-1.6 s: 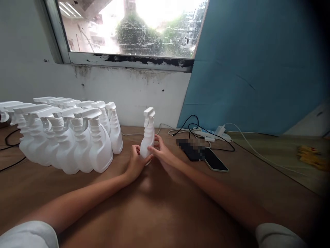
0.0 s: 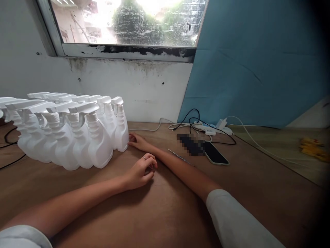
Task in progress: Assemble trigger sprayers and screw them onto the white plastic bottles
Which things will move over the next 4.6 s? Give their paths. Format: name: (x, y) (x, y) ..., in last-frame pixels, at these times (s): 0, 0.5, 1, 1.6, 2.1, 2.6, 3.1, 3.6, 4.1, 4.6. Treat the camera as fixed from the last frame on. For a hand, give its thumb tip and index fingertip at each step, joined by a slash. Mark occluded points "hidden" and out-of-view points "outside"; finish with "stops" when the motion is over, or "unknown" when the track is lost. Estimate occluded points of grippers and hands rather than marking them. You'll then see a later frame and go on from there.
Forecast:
white trigger sprayer head: (118, 101) (116, 100) (113, 100) (110, 100) stops
right hand: (128, 143)/(127, 136) (126, 143)/(128, 135) (125, 142)/(127, 135) (124, 145)/(127, 140) (161, 164)/(154, 160) stops

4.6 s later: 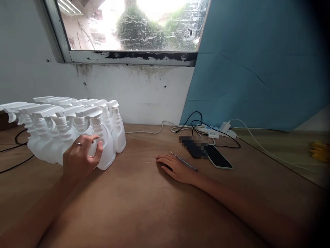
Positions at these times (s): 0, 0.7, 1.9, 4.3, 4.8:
white plastic bottle: (105, 147) (104, 147) (187, 143) (157, 118) (157, 118)
white trigger sprayer head: (91, 114) (91, 113) (222, 88) (222, 88) (214, 89)
left hand: (99, 143)/(97, 138) (103, 144)/(101, 133) (190, 150)/(182, 138) (184, 175)/(191, 168) unknown
right hand: (164, 167)/(156, 163) (164, 167)/(156, 163) (211, 99)/(209, 101) (225, 95)/(210, 97) (229, 87)/(213, 99)

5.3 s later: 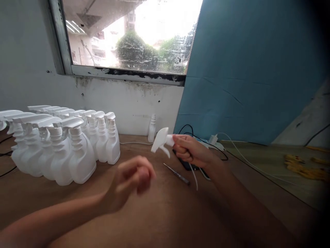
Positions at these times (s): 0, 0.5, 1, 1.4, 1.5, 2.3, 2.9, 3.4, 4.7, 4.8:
white trigger sprayer head: (162, 140) (142, 172) (143, 172) (145, 176) (140, 171) (135, 170) stops
small screwdriver: (177, 174) (177, 174) (177, 174) (177, 174) (177, 174) (177, 174) (154, 165) (150, 168) stops
thin white dip tube: (194, 176) (178, 188) hidden hidden hidden (193, 176) hidden hidden (193, 181) (193, 181)
right hand: (174, 137)/(175, 145) (146, 173)/(152, 174) (146, 170)/(153, 175) (150, 170)/(160, 173) (157, 162)/(170, 165) (169, 169)/(174, 168) (155, 165)/(149, 163) (153, 169)/(153, 173) (152, 173)/(155, 180) (151, 173)/(155, 180)

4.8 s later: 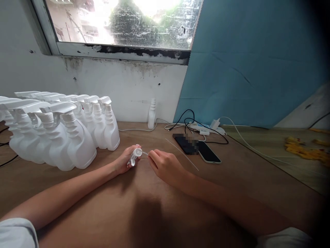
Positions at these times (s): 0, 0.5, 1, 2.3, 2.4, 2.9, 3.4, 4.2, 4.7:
white trigger sprayer head: (136, 155) (136, 155) (137, 156) (140, 161) (140, 161) (141, 159) (140, 153) (147, 160) (150, 164)
small screwdriver: (147, 154) (153, 155) (157, 152) (155, 155) (156, 156) (160, 157) (165, 160) (172, 156) (170, 155)
small white ring gasket: hidden hidden hidden hidden hidden (153, 173) (165, 166) (165, 166) (164, 161)
left hand: (141, 146)/(139, 151) (140, 146)/(139, 151) (141, 147)/(140, 152) (147, 150)/(145, 157) (147, 150)/(145, 157) (147, 151)/(144, 157) (145, 151)/(144, 147) (151, 159)/(147, 150) (153, 162)/(150, 155)
right hand: (151, 157)/(154, 164) (149, 157)/(152, 158) (153, 155)/(153, 155) (157, 158)/(156, 157) (157, 159)/(157, 157) (160, 160)/(161, 160) (169, 161)/(171, 161) (176, 161)/(176, 161) (172, 156)/(172, 156)

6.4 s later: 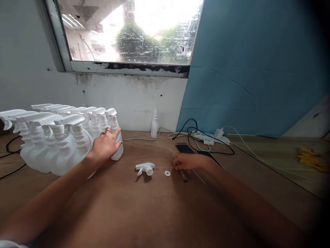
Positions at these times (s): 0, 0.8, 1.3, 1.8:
white plastic bottle: (116, 139) (121, 140) (128, 139) (131, 139)
white trigger sprayer head: (111, 112) (120, 113) (132, 108) (138, 108)
left hand: (122, 139)/(119, 129) (127, 142)/(124, 133) (130, 144)/(131, 134) (134, 146)/(137, 134)

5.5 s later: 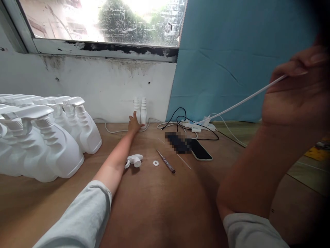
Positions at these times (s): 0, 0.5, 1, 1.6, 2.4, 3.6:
white trigger sprayer head: hidden hidden (299, 37) (138, 142) (126, 146) (128, 156)
small screwdriver: (167, 162) (167, 162) (167, 162) (167, 162) (167, 162) (153, 148)
thin white dip tube: hidden hidden (229, 102) (173, 176) (174, 173) (169, 172)
left hand: (144, 125)/(135, 112) (144, 125)/(136, 112) (142, 120)/(134, 108) (137, 137)/(140, 135) (122, 146)/(129, 139) (125, 152)/(131, 149)

